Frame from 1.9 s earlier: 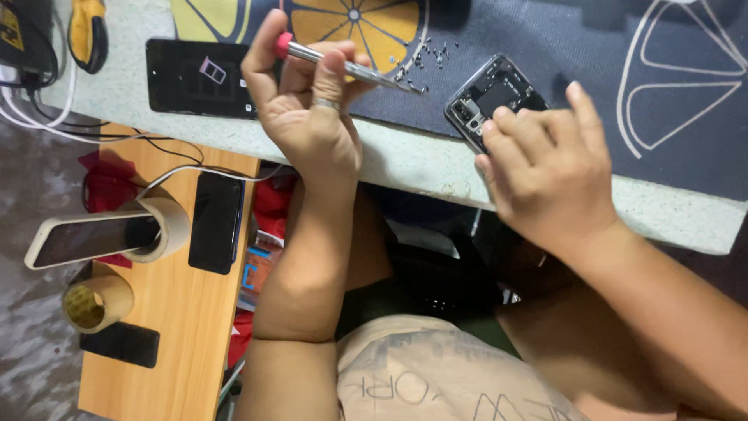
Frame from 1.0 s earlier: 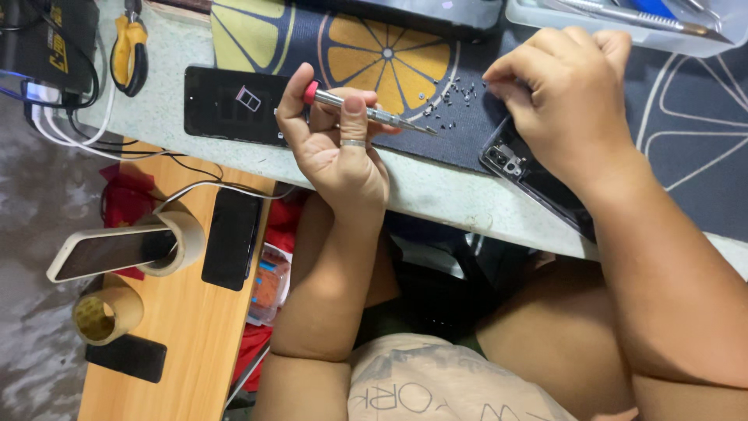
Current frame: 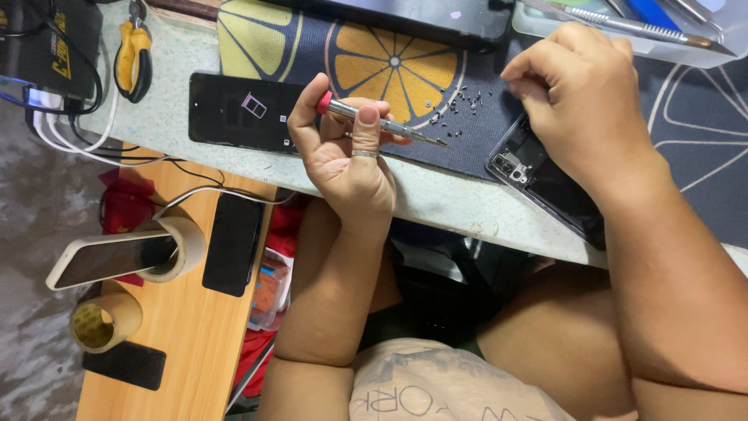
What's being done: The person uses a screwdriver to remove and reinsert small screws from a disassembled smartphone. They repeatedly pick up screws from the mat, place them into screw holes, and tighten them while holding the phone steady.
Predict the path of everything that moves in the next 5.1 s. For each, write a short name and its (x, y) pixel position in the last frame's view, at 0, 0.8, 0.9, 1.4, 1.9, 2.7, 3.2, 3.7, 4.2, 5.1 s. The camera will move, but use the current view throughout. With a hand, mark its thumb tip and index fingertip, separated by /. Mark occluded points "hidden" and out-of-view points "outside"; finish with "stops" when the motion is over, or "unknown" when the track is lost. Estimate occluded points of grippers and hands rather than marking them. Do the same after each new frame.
silver screwdriver with red cap: (379, 122) (377, 120) (375, 122) (377, 120) (378, 121) (445, 115) (472, 117) (473, 119) (469, 106) (471, 107)
left hand: (366, 110)/(323, 79) (363, 110)/(320, 83) (359, 111)/(313, 81) (362, 109)/(319, 84) (362, 109)/(319, 82) (433, 121)/(366, 97) (466, 121)/(406, 93) (468, 124)/(405, 100) (487, 118)/(404, 88) (490, 117)/(413, 86)
right hand: (518, 85)/(518, 83) (506, 94)/(503, 93) (495, 106)/(493, 100) (470, 114)/(476, 114) (462, 113)/(477, 106) (530, 114)/(525, 113) (536, 117)/(531, 115) (534, 114)/(531, 114) (535, 107)/(532, 110) (532, 112)/(531, 107)

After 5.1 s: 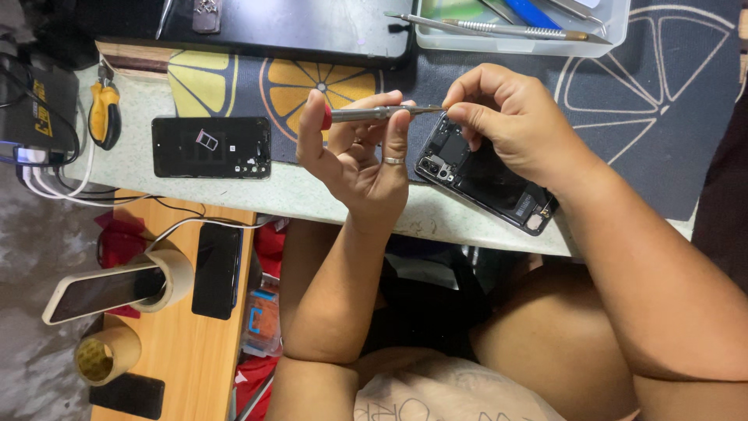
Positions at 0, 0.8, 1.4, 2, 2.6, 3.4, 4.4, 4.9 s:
silver screwdriver with red cap: (379, 113) (403, 169) (425, 170) (433, 168) hidden hidden (450, 158) (457, 159)
left hand: (402, 120)/(320, 103) (422, 174)/(375, 152) (440, 176)/(419, 153) (445, 179)/(440, 159) (457, 190)/(474, 175) (469, 179)/(471, 162) (453, 162)/(456, 141) (463, 165)/(462, 144)
right hand: (451, 112)/(451, 108) (469, 205)/(456, 160) (470, 208)/(456, 168) (471, 209)/(457, 168) (457, 187)/(463, 175) (455, 189)/(453, 169) (446, 194)/(454, 177) (445, 188)/(455, 176)

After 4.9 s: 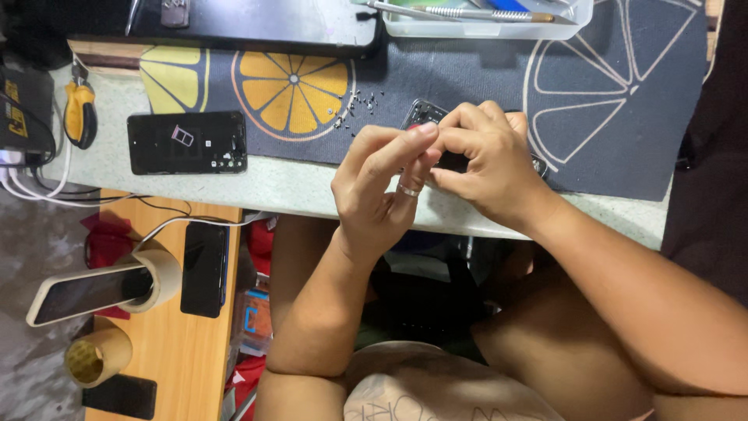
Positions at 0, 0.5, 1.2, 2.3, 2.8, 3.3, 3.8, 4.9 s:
silver screwdriver with red cap: (423, 140) (424, 142) hidden hidden hidden hidden (429, 160) hidden
left hand: (432, 147)/(424, 124) (434, 151)/(427, 129) (430, 167)/(437, 147) (425, 166)/(433, 149) (412, 169)/(414, 155) (425, 174)/(428, 154) stops
right hand: (426, 175)/(435, 163) (428, 173)/(434, 164) (433, 173)/(440, 162) (434, 176)/(442, 164) (436, 187)/(442, 162) stops

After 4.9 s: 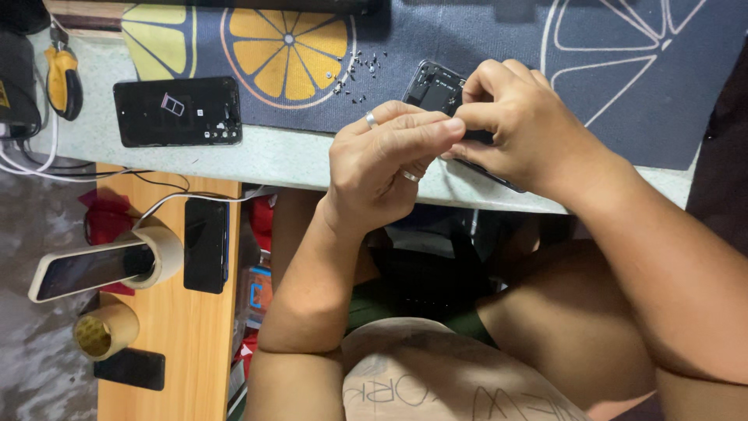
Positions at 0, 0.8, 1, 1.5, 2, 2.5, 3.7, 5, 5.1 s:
silver screwdriver with red cap: hidden (389, 118) (279, 80) (313, 93) (316, 95) (325, 97) (345, 101) (343, 99) (335, 94)
opened smartphone with exposed internals: (475, 127) (475, 127) (475, 127) (475, 127) (475, 127) (475, 127) outside (469, 2) (460, 12)
left hand: (440, 140)/(454, 118) (384, 116)/(367, 85) (272, 82)/(206, 53) (315, 82)/(265, 55) (323, 85)/(274, 56) (324, 84)/(276, 53) (341, 90)/(298, 45) (337, 88)/(303, 44) (334, 83)/(302, 40)
right hand: (449, 153)/(460, 131) (453, 156)/(453, 130) (447, 153)/(447, 129) (439, 146)/(454, 127) (474, 165)/(444, 129) (452, 151)/(449, 124) outside (448, 8)/outside (436, 13)/outside

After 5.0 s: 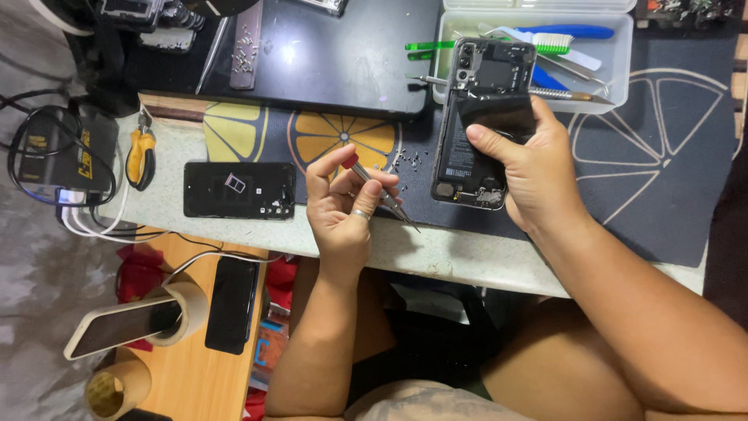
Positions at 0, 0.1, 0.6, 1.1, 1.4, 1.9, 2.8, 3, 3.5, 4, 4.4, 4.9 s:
silver screwdriver with red cap: (380, 192) (374, 187) (364, 179) (356, 175) (356, 174) (354, 175) (340, 197) (341, 198) (348, 195) (337, 181) stops
opened smartphone with exposed internals: (484, 123) (477, 129) (427, 174) (419, 181) (419, 180) (419, 181) (497, 191) (510, 221) (483, 212) stops
left hand: (376, 183)/(351, 148) (374, 179)/(351, 145) (381, 175)/(369, 156) (378, 169)/(364, 149) (375, 168)/(362, 150) (368, 166)/(358, 153) (327, 158)/(335, 146) (327, 165)/(334, 142) (323, 169)/(318, 146) (302, 178)/(281, 164) (304, 179)/(285, 162) (306, 178)/(289, 164)
right hand: (471, 131)/(487, 97) (461, 134)/(475, 101) (442, 143)/(422, 143) (428, 156)/(410, 148) (425, 154)/(407, 145) (426, 157)/(408, 147) (495, 168)/(472, 139) (505, 201)/(487, 175) (473, 194)/(471, 154) (433, 145)/(430, 149) (423, 148)/(421, 151) (417, 151)/(429, 146)

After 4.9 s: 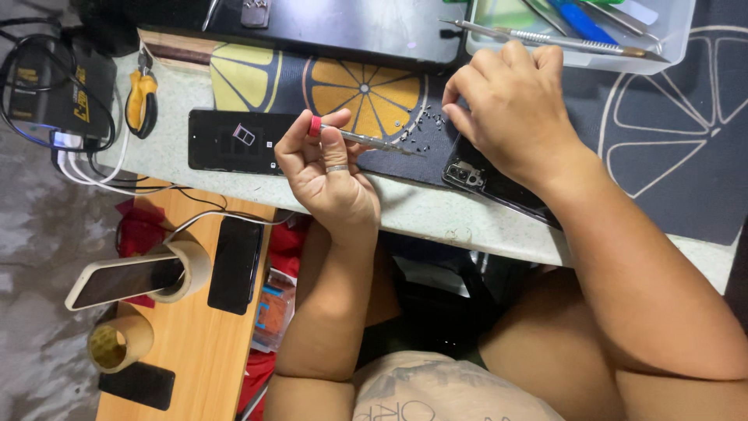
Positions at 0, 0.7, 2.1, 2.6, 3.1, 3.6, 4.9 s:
silver screwdriver with red cap: (363, 139) (399, 93) (415, 111) (417, 110) (420, 102) (391, 110) (406, 117)
left hand: (328, 133)/(309, 115) (377, 111)/(328, 97) (404, 125)/(366, 110) (407, 120)/(373, 104) (433, 115)/(385, 90) (398, 118)/(328, 100) (416, 124)/(349, 108)
right hand: (448, 111)/(462, 106) (469, 109)/(469, 104) (463, 113)/(472, 98) (466, 115)/(469, 102) (475, 115)/(469, 103) (468, 120)/(488, 104) (473, 117)/(504, 70)

